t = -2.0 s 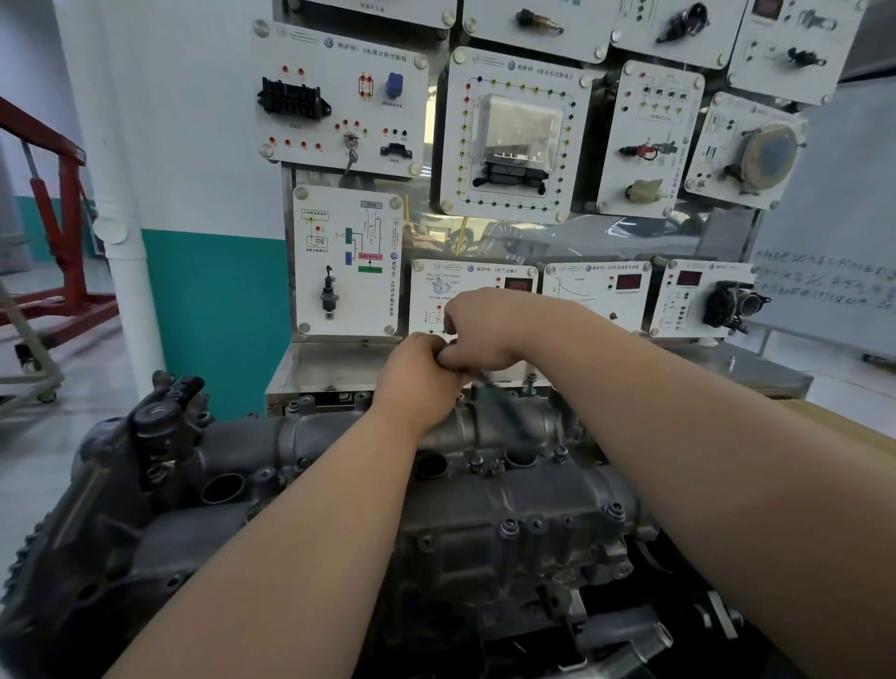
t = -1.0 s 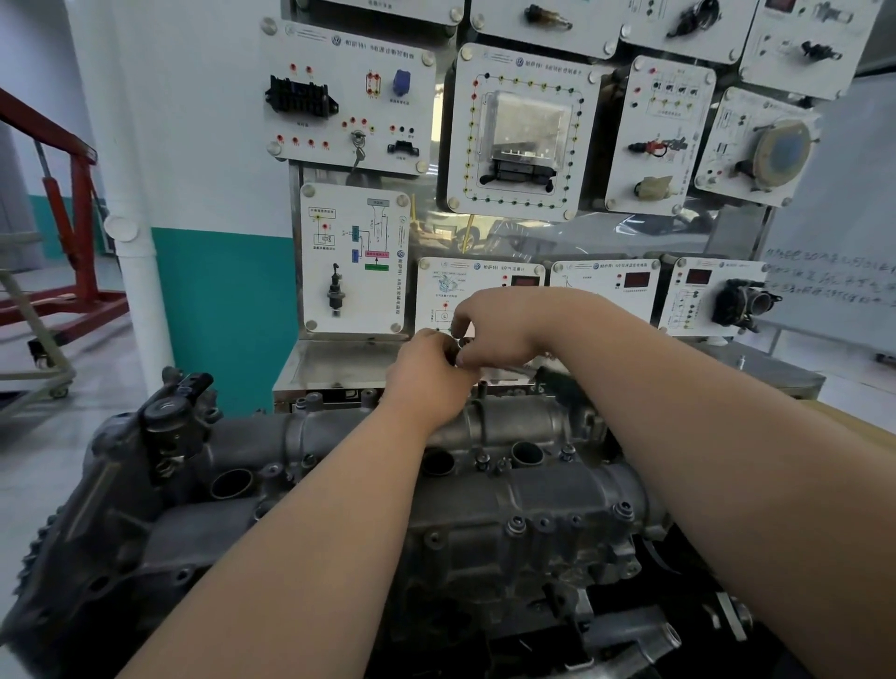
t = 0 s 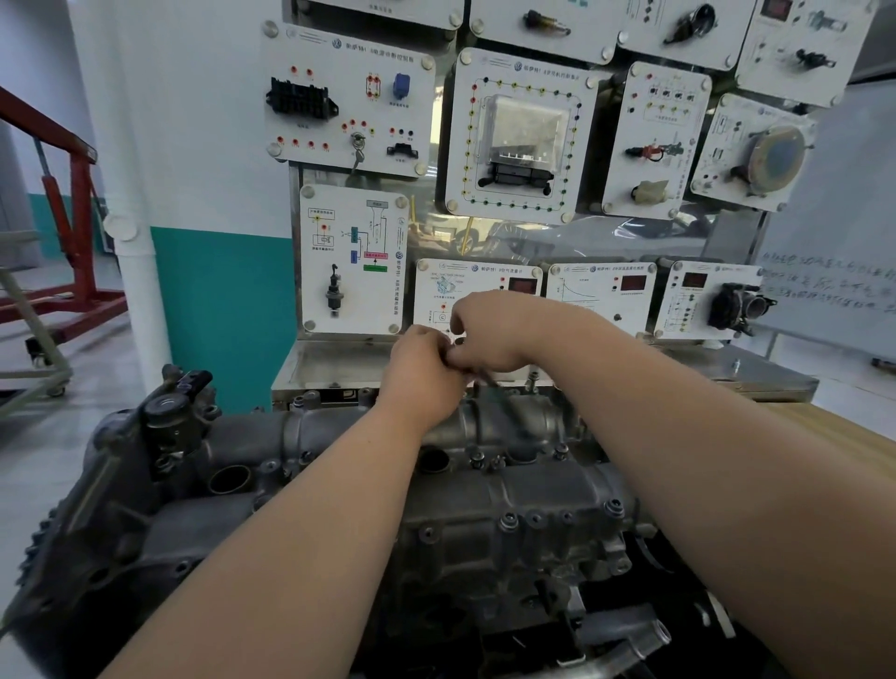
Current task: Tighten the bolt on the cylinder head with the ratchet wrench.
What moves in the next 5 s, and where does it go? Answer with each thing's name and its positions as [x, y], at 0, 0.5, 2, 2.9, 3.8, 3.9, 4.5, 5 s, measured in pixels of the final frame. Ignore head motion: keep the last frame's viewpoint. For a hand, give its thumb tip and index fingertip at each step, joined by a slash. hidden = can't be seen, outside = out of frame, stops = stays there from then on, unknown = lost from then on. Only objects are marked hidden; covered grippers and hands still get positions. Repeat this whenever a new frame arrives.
green-handled ratchet wrench: [491, 396] [509, 395] [541, 357] [538, 360] [529, 384] [463, 348] [528, 376] [500, 393]
right hand: [449, 350]/[464, 345] [452, 353]/[458, 341] [460, 360]/[473, 354] [456, 358]/[484, 359] [455, 358]/[487, 365] [461, 361]/[483, 355] [451, 354]/[490, 361] [447, 350]/[495, 360]

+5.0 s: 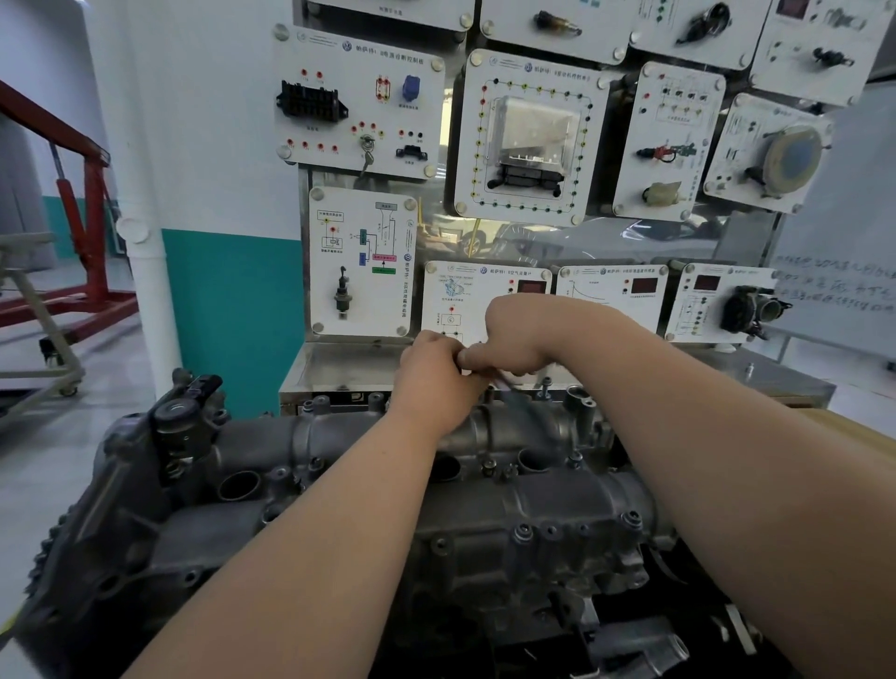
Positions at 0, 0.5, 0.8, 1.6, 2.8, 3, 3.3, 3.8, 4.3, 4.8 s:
green-handled ratchet wrench: [512, 399] [504, 402] [477, 353] [531, 395] [542, 381] [497, 406] [477, 355] [531, 398] [509, 403] [544, 386]
right hand: [458, 355]/[508, 366] [461, 356]/[513, 378] [474, 364]/[504, 366] [469, 364]/[508, 377] [470, 360]/[504, 372] [462, 359]/[510, 369] [474, 366]/[487, 360] [467, 360]/[507, 360] [463, 358]/[508, 361] [466, 355]/[515, 362]

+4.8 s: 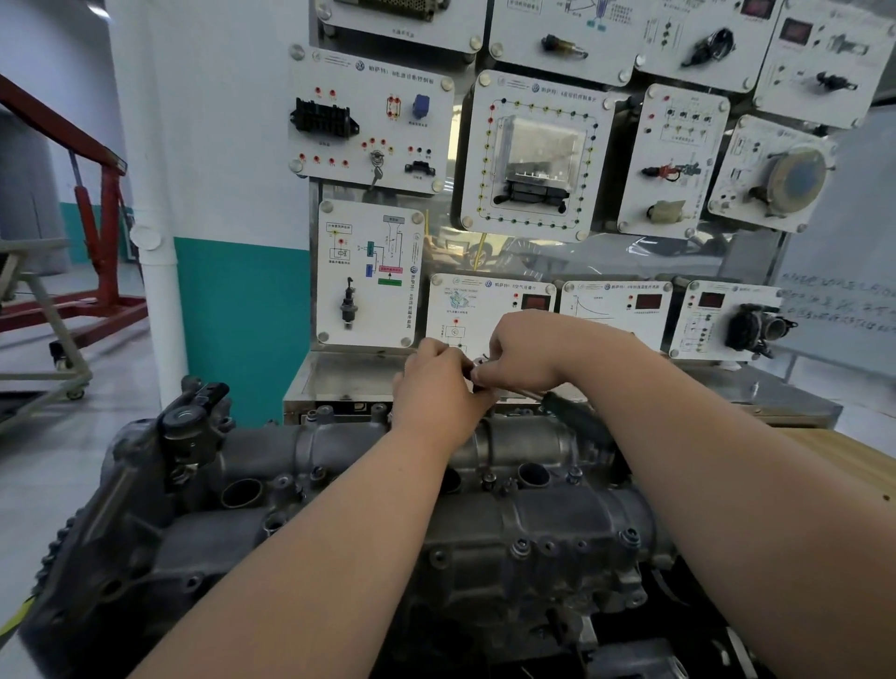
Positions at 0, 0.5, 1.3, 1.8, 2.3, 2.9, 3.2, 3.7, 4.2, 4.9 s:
green-handled ratchet wrench: [546, 400] [536, 411] [556, 390] [483, 369] [545, 408] [481, 420] [522, 418] [501, 416] [502, 414] [546, 407]
left hand: [491, 384]/[471, 375] [483, 372]/[469, 320] [479, 372]/[471, 319] [485, 367]/[475, 326] [486, 371]/[481, 333] [457, 374]/[462, 358] [480, 380]/[462, 372] [466, 383]/[468, 381] [454, 381]/[462, 379] [471, 377]/[468, 381]
right hand: [468, 369]/[517, 376] [474, 371]/[517, 378] [474, 379]/[503, 378] [479, 382]/[490, 376] [477, 376]/[510, 380] [460, 360]/[501, 376] [466, 363]/[511, 373] [456, 365]/[500, 378] [458, 362]/[508, 390] [470, 377]/[516, 379]

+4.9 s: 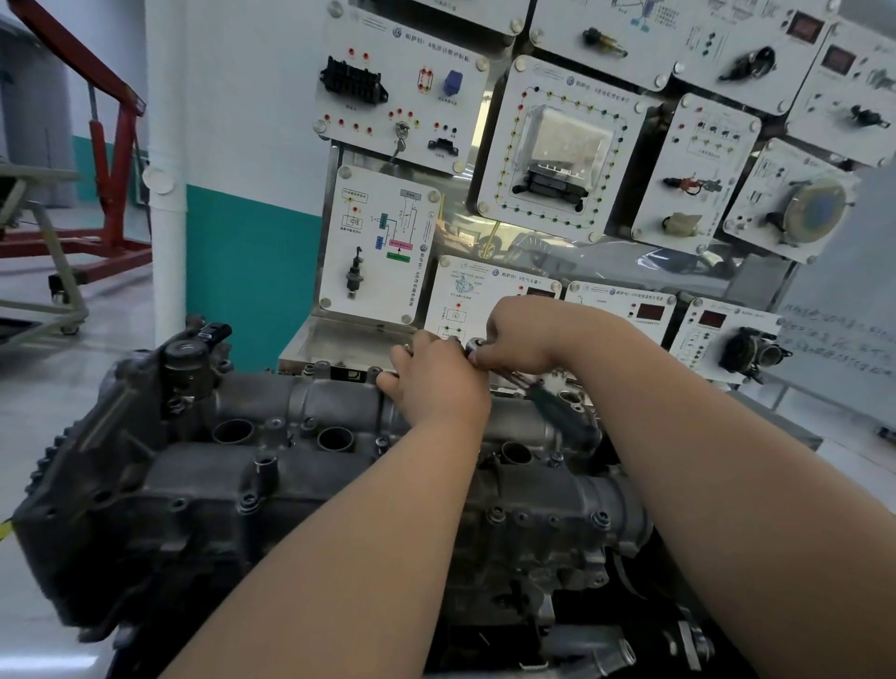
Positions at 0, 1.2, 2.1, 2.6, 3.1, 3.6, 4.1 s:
green-handled ratchet wrench: [536, 392] [538, 395] [522, 398] [515, 397] [507, 399] [508, 346] [517, 398]
right hand: [467, 352]/[511, 361] [472, 344]/[515, 360] [469, 345]/[513, 357] [461, 339]/[507, 353] [463, 345]/[511, 367] [533, 342]/[520, 342] [496, 387]/[524, 393]

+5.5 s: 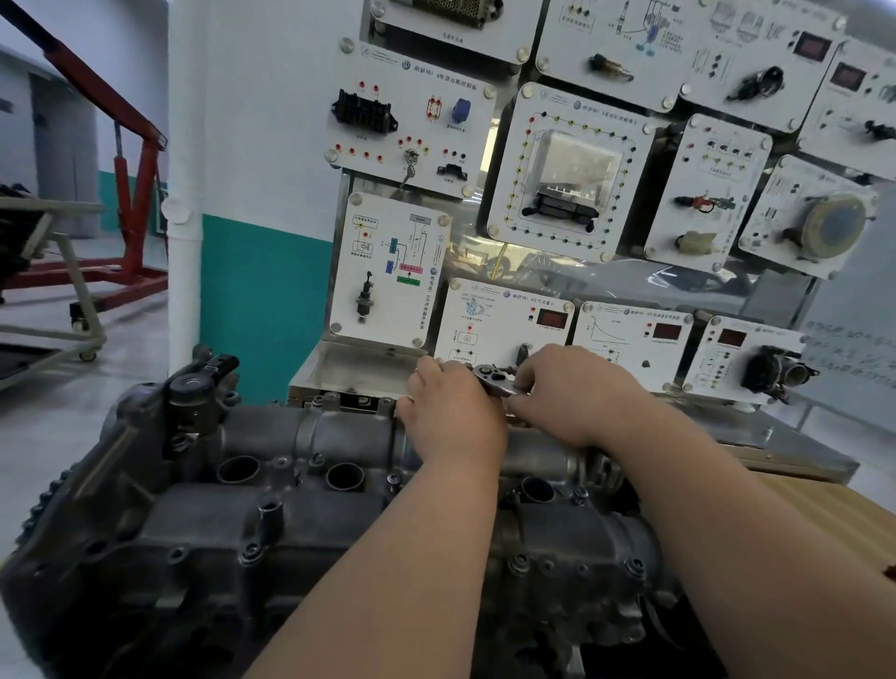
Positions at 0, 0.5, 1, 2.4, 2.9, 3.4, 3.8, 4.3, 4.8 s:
green-handled ratchet wrench: [521, 399] [515, 364] [524, 418] [515, 411] [517, 376] [497, 364] [517, 399] [521, 391] [498, 372]
right hand: [508, 394]/[519, 399] [514, 374]/[524, 376] [513, 415]/[534, 424] [507, 417]/[534, 418] [533, 374]/[530, 382] [517, 355]/[500, 355] [513, 413]/[537, 419] [516, 392]/[534, 397] [515, 362]/[505, 360]

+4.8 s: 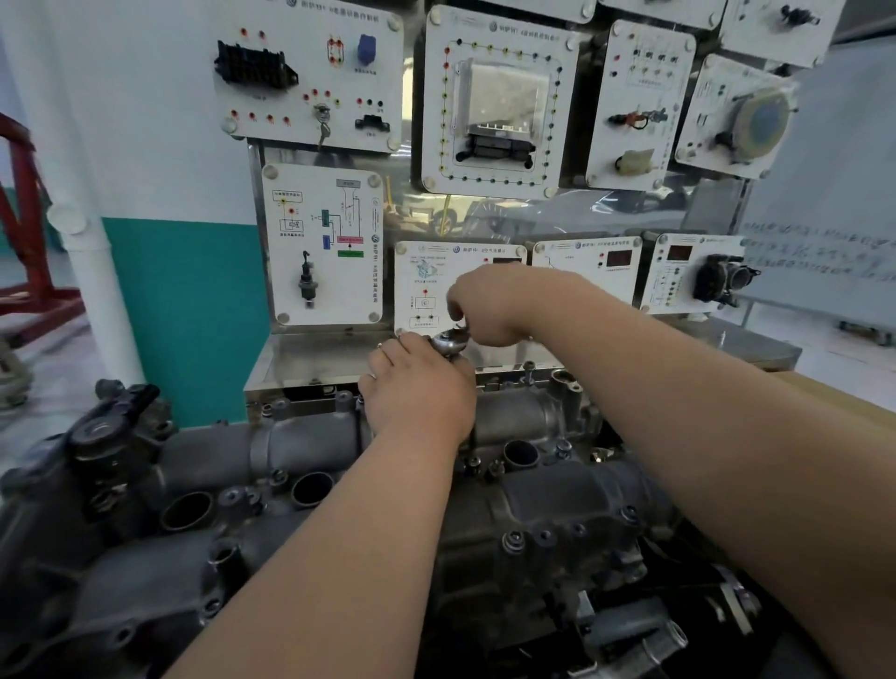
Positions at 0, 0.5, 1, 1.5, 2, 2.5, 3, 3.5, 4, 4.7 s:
green-handled ratchet wrench: [459, 336] [447, 337] [517, 339] [494, 392] [492, 363] [478, 333] [454, 346] [436, 350] [433, 349] [541, 339]
left hand: [451, 351]/[409, 347] [451, 349]/[409, 348] [452, 352]/[411, 346] [453, 371]/[410, 348] [459, 355]/[409, 346] [456, 349]/[409, 345] [439, 374]/[415, 349] [426, 359]/[427, 363] [426, 363]/[428, 364] [466, 356]/[440, 314]
right hand: [475, 322]/[465, 322] [471, 329]/[438, 300] [486, 362]/[490, 336] [462, 386]/[475, 352] [486, 388]/[473, 328] [472, 339]/[454, 307] [447, 352]/[439, 338] [428, 358]/[447, 348] [423, 353]/[448, 349] [520, 318]/[564, 338]

